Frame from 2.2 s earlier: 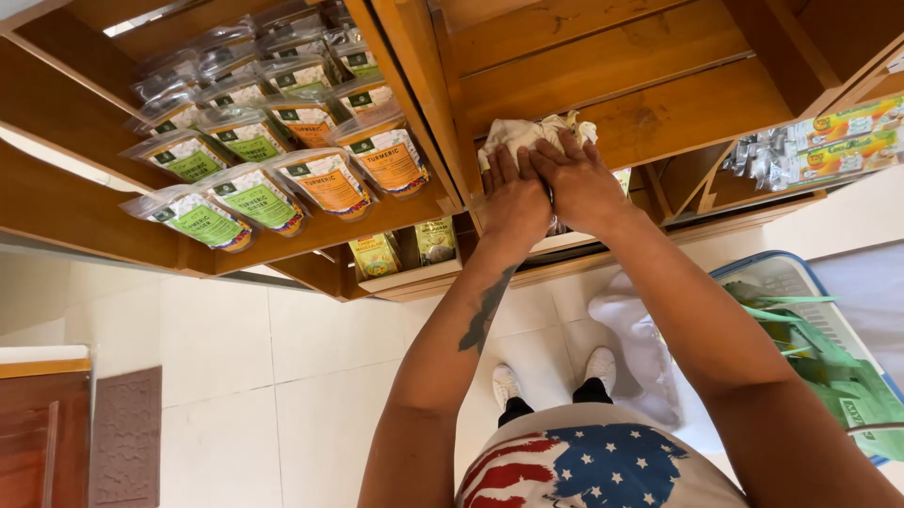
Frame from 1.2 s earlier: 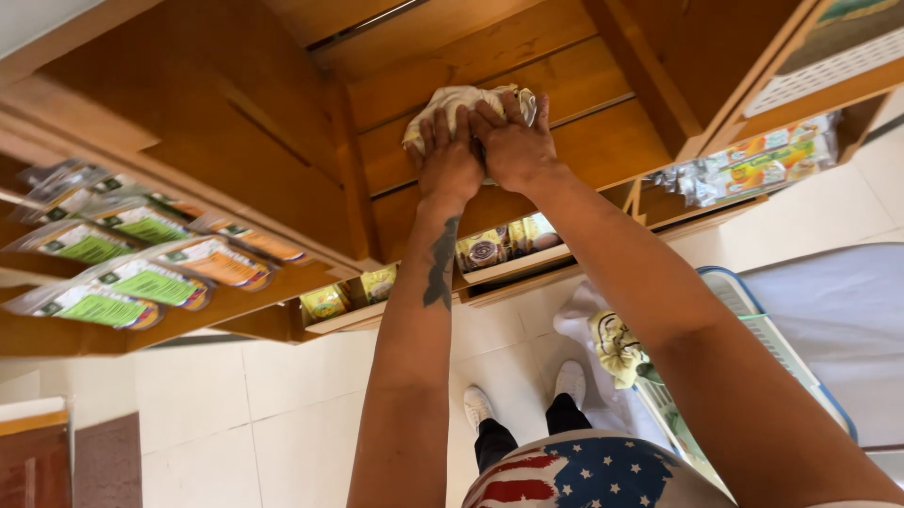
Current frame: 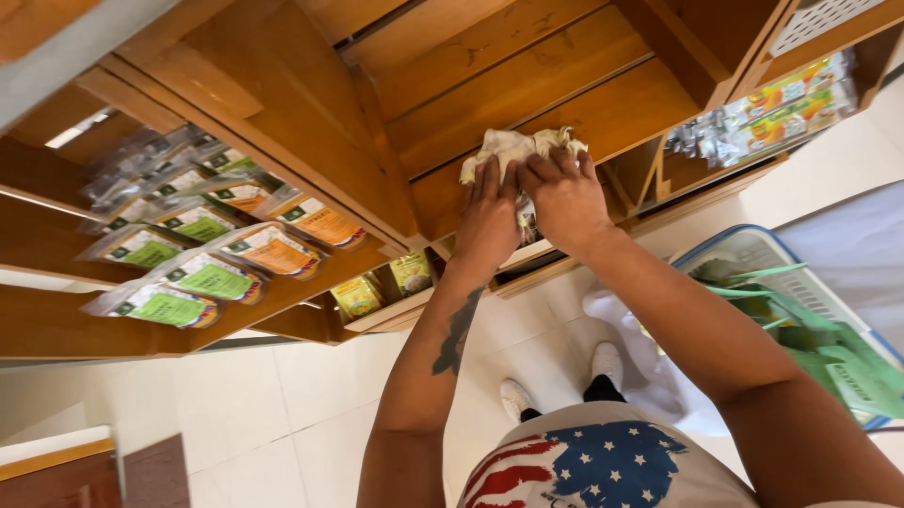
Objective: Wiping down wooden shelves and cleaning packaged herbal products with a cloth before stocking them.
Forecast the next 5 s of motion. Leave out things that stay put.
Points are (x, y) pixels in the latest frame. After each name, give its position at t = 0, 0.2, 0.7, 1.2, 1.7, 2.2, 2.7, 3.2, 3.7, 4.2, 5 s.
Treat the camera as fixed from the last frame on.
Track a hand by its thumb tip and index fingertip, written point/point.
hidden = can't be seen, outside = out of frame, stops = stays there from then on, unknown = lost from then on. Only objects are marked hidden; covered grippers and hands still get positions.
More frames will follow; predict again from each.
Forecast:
white cloth: (523, 155) (474, 176) (361, 149) (409, 163) (456, 129) (529, 42) (589, 27) (609, 137) (473, 190) (474, 169) (454, 119)
left hand: (522, 226)/(510, 164) (468, 201)/(479, 170) (387, 184)/(379, 180) (416, 185)/(422, 167) (463, 165)/(446, 142) (520, 91)/(522, 58) (587, 103)/(580, 73) (575, 171)/(596, 140) (469, 239)/(461, 206) (484, 200)/(475, 174) (460, 141)/(447, 121)
right hand: (533, 190)/(519, 170) (493, 186)/(489, 170) (394, 201)/(402, 212) (451, 188)/(459, 175) (462, 171)/(457, 141) (541, 75)/(532, 58) (575, 59)/(580, 54) (623, 150)/(620, 139) (473, 221)/(467, 195) (483, 198)/(480, 169) (455, 141)/(454, 112)

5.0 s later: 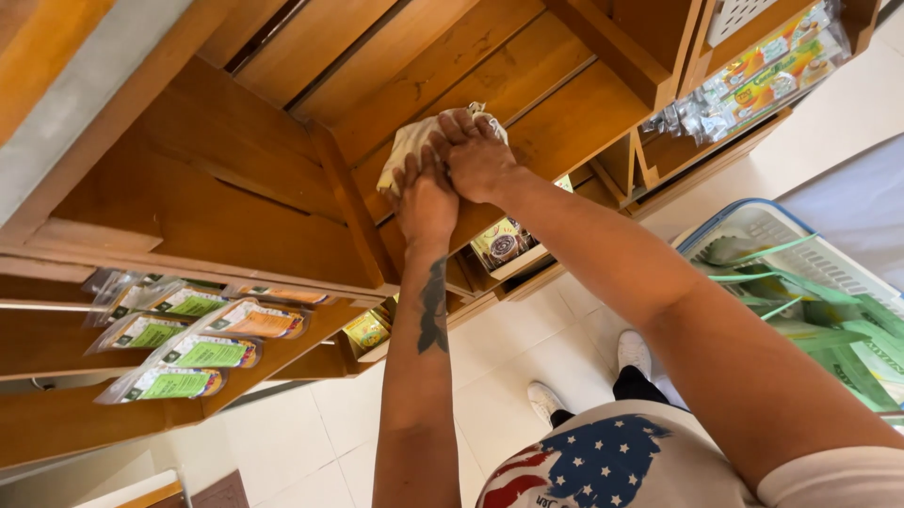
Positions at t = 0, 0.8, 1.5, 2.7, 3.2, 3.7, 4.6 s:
white cloth: (435, 144) (515, 64) (415, 166) (544, 159) (475, 222) (559, 284) (742, 375)
left hand: (443, 167)/(428, 147) (517, 91)/(509, 69) (422, 205)/(405, 175) (553, 201)/(536, 170) (478, 265)/(461, 233) (542, 315)/(551, 286) (676, 331)/(667, 307)
right hand: (439, 166)/(435, 136) (522, 89)/(509, 59) (415, 190)/(410, 166) (565, 194)/(542, 159) (477, 253)/(466, 221) (557, 300)/(557, 281) (768, 396)/(770, 375)

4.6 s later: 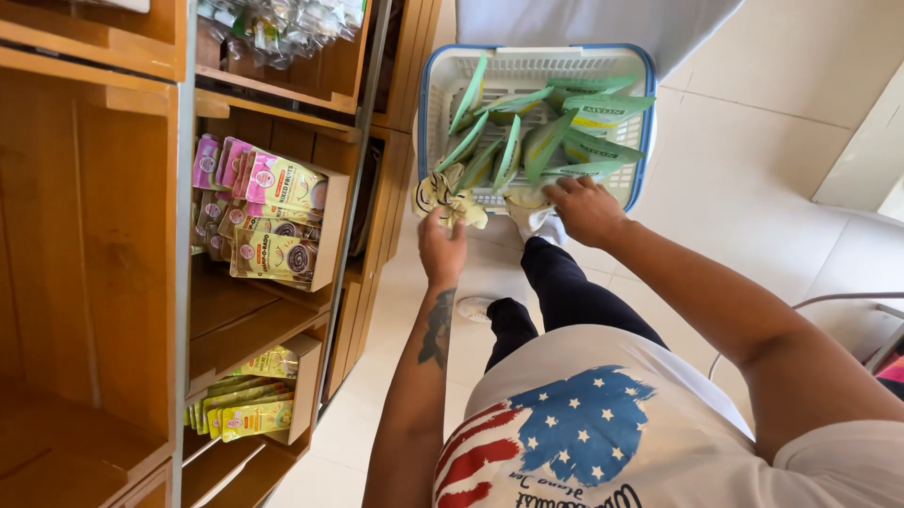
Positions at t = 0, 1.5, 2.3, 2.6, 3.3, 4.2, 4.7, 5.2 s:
white cloth: (531, 210) (526, 242) hidden hidden hidden hidden hidden hidden
yellow cloth with dark stripes: (448, 199) (535, 175) (472, 163) (444, 160) (419, 242) (378, 130) (250, 252) (359, 418)
green Mylin turmeric powder pouch: (477, 165) (468, 175) (436, 267) (408, 287) (358, 366) (386, 394) (424, 382) (337, 389)
left hand: (463, 221)/(442, 208) (455, 200)/(452, 190) (403, 275)/(403, 258) (462, 325)/(439, 289) (417, 408)/(379, 381) (424, 440)/(403, 409) (451, 434)/(422, 394) (299, 460)/(328, 364)
right hand: (558, 210)/(546, 192) (548, 150)/(524, 165) (467, 222)/(468, 218) (425, 196)/(431, 215) (395, 324)/(384, 317) (324, 208)/(304, 193) (275, 370)/(175, 384) (391, 491)/(339, 494)

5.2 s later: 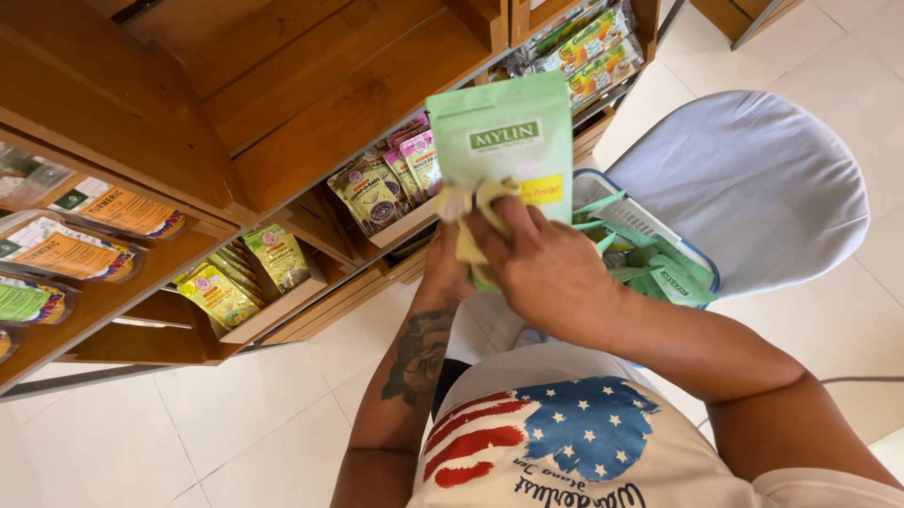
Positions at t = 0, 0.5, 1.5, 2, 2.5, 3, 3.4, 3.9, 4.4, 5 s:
yellow cloth with dark stripes: (477, 219) (592, 167) (597, 242) (597, 241) (554, 233) (559, 208) (558, 216) (525, 257) (552, 153) (495, 144)
green Mylin turmeric powder pouch: (504, 176) (486, 154) (491, 133) (537, 108) (476, 93) (464, 122) (497, 133) (486, 134) (515, 173) (524, 175)
left hand: (452, 186)/(478, 180) (419, 176)/(453, 155) (416, 164)/(459, 134) (529, 171)/(430, 117) (497, 221)/(510, 158) (462, 205)/(488, 164) (472, 190)/(509, 166) (435, 183)/(488, 164) (453, 220)/(500, 191) (479, 222)/(510, 202)
right hand: (492, 253)/(474, 215) (572, 190)/(581, 137) (568, 245)/(570, 238) (570, 218)/(570, 207) (533, 272)/(531, 220) (559, 242)/(557, 182) (557, 234)/(562, 218) (540, 281)/(533, 270) (557, 175)/(555, 147) (472, 185)/(468, 146)

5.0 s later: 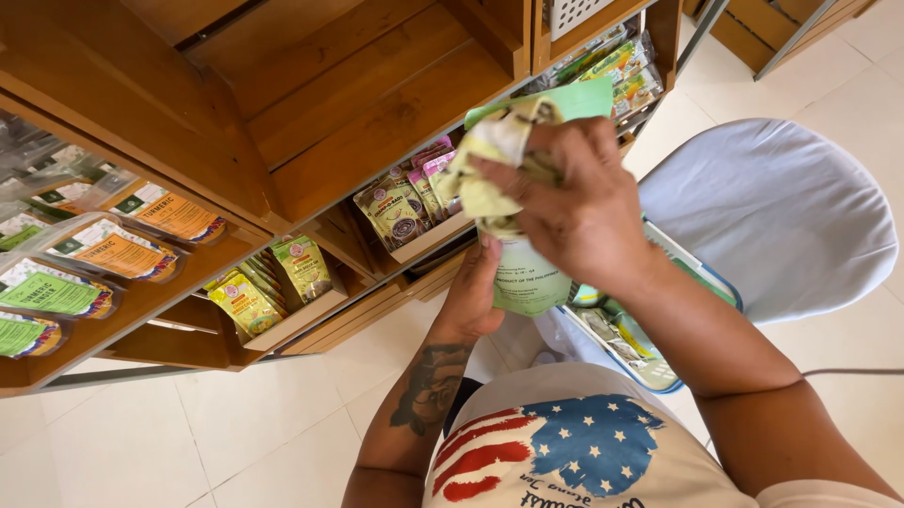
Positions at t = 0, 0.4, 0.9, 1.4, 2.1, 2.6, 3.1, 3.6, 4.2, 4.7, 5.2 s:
yellow cloth with dark stripes: (504, 165) (515, 217) (525, 163) (485, 205) (467, 237) (478, 212) (478, 180) (450, 231) (484, 150) (455, 192) (501, 216)
green Mylin turmeric powder pouch: (534, 195) (475, 159) (503, 178) (489, 174) (443, 161) (427, 173) (485, 190) (470, 183) (487, 203) (476, 189) (411, 164)
left hand: (490, 238)/(520, 220) (424, 215)/(492, 193) (435, 233)/(504, 207) (431, 228)/(494, 209) (381, 224)/(452, 196) (363, 231)/(438, 194) (416, 236)/(478, 217) (393, 236)/(467, 217) (414, 239)/(482, 223) (415, 241)/(471, 211) (360, 234)/(428, 193)
right hand: (482, 203)/(479, 167) (513, 236)/(500, 195) (522, 184)/(513, 136) (489, 232)/(472, 183) (475, 255)/(453, 220) (486, 228)/(460, 189) (473, 196)/(461, 149) (455, 255)/(431, 219) (478, 166)/(465, 120) (467, 227)/(434, 177) (491, 228)/(488, 184)

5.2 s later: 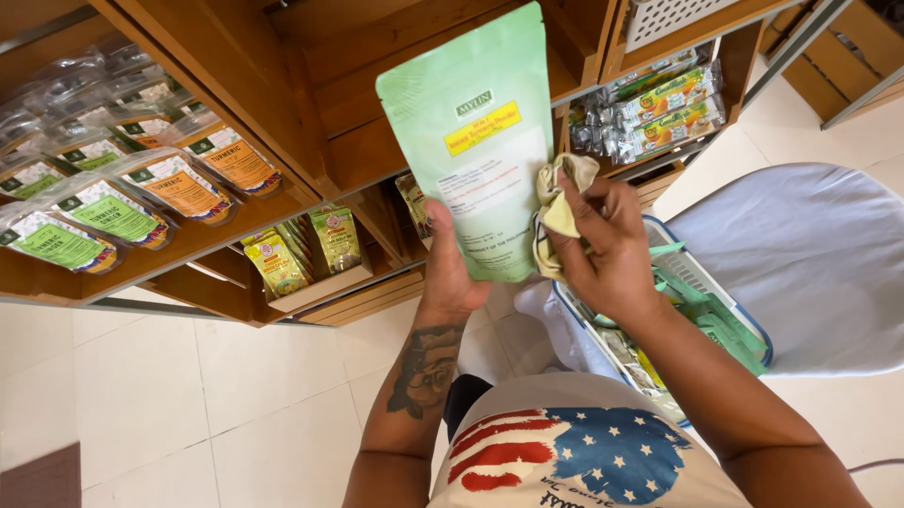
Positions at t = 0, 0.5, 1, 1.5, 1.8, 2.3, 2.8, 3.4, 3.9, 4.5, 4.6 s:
yellow cloth with dark stripes: (562, 209) (504, 244) (563, 241) (575, 202) (511, 265) (489, 224) (525, 238) (573, 132) (522, 207) (586, 215) (575, 191)
green Mylin turmeric powder pouch: (477, 148) (477, 142) (460, 147) (490, 158) (454, 140) (506, 154) (494, 154) (518, 174) (495, 147) (505, 162) (493, 153)
left hand: (418, 207)/(486, 179) (418, 199)/(500, 179) (398, 206)/(460, 169) (421, 217)/(489, 185) (388, 205)/(452, 162) (444, 214)/(505, 195) (423, 213)/(493, 186) (454, 229)/(507, 196) (498, 221)/(476, 176) (503, 249)/(484, 209) (499, 241)/(477, 202)
right hand: (549, 220)/(556, 176) (501, 270)/(486, 235) (554, 254)/(558, 206) (561, 210)/(567, 159) (520, 287)/(506, 247) (501, 254)/(477, 218) (532, 255)/(516, 213) (569, 161)/(567, 94) (493, 232)/(523, 170) (568, 199)/(569, 193) (556, 179)/(562, 174)

